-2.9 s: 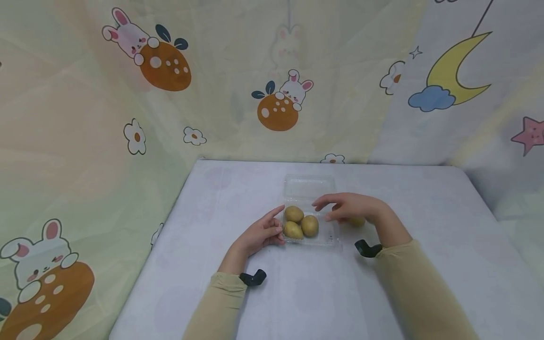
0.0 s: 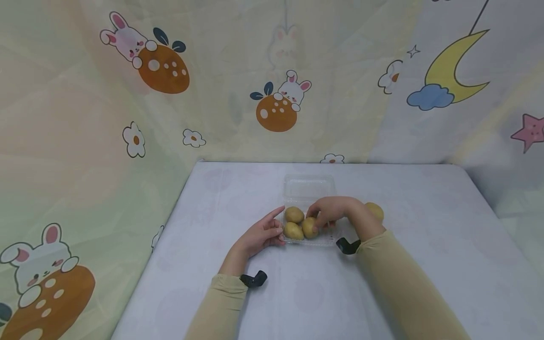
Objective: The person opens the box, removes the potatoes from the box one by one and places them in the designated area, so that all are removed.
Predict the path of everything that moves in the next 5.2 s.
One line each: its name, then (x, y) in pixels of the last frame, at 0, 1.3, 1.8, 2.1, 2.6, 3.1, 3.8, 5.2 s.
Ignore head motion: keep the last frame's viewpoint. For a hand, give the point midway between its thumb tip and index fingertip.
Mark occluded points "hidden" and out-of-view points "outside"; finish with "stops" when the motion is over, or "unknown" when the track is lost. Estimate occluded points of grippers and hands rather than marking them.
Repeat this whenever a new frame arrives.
round yellow-brown potato: (310, 228) (322, 212) (331, 211) (338, 212) (354, 219) (362, 229) (367, 237) (367, 237)
right hand: (312, 229) (323, 213) (333, 211) (342, 212) (358, 219) (368, 230) (372, 238) (373, 237)

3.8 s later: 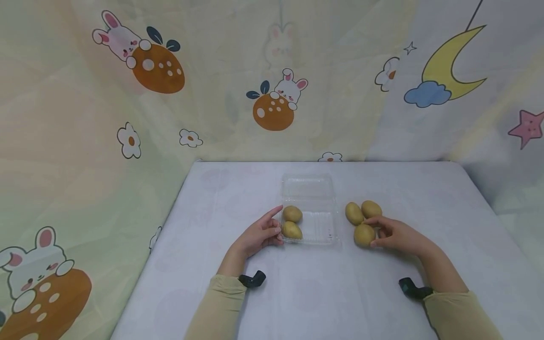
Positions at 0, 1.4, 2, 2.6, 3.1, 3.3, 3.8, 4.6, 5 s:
right hand: (370, 236) (371, 235) (370, 234) (372, 232) (372, 231) (372, 232) (372, 229) (373, 221) (364, 213)

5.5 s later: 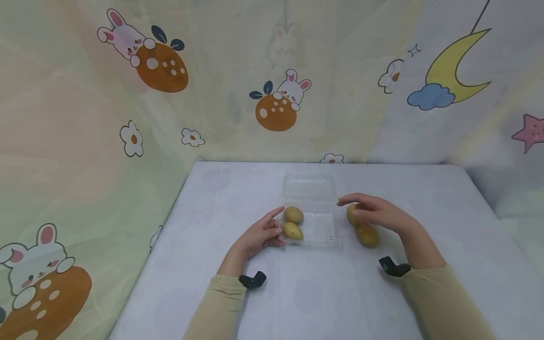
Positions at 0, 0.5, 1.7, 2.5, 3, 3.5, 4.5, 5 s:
right hand: (349, 210) (334, 206) (310, 206) (301, 213) (300, 214) (298, 214) (296, 218) (294, 217)

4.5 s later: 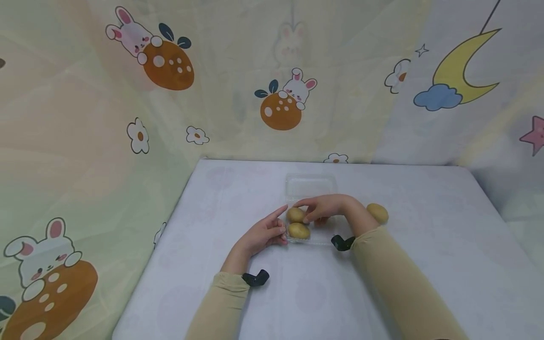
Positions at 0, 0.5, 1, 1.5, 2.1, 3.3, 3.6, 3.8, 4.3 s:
oval brownish potato: (297, 215) (296, 215) (297, 215) (299, 213) (303, 210) (335, 209) (345, 210) (354, 212) (375, 218)
right hand: (299, 217) (298, 216) (298, 216) (301, 213) (305, 210) (337, 210) (349, 211) (358, 213) (379, 219)

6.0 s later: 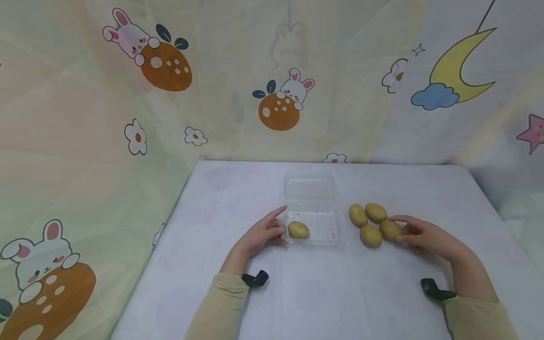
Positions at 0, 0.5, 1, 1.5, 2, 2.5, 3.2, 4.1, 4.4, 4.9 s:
right hand: (396, 230) (397, 233) (397, 232) (398, 232) (400, 231) (408, 218) (366, 205) (338, 202) (330, 204) (319, 208)

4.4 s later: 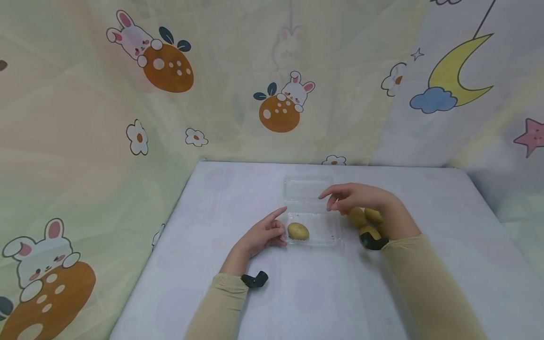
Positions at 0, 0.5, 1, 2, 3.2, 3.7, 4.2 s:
oval yellow potato: (298, 231) (298, 231) (298, 231) (298, 232) (298, 231) (298, 223) (310, 214)
right hand: (330, 205) (319, 209) (307, 214) (299, 227) (297, 231) (297, 222) (309, 214)

